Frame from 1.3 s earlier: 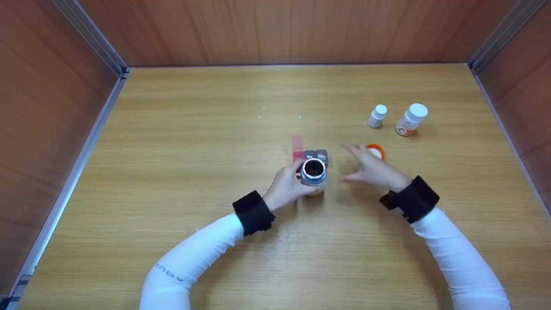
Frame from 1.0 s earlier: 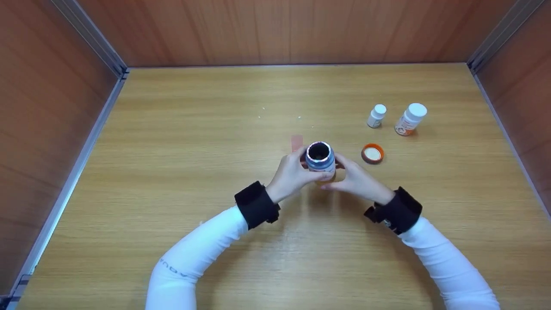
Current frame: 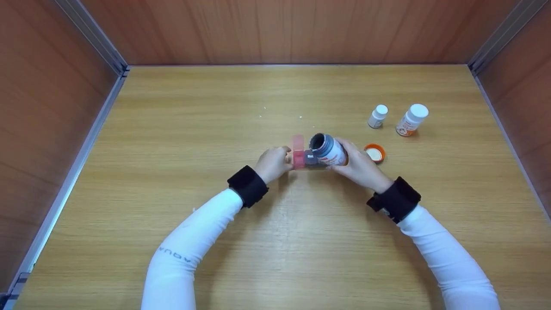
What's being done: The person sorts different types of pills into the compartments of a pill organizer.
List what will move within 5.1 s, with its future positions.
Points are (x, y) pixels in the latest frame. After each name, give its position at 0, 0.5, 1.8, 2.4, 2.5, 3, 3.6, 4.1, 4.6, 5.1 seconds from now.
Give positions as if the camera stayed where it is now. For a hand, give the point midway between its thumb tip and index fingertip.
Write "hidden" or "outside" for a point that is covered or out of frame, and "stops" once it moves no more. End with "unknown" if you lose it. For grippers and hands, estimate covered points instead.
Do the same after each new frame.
large pill bottle with white label: (330, 151) (324, 152) (315, 150) (313, 150) (313, 150) (312, 150) (313, 150) (312, 150) (312, 151) (319, 148)
right hand: (327, 154) (322, 153) (316, 146) (316, 144) (315, 145) (314, 144) (315, 144) (313, 145) (314, 144) (320, 147)

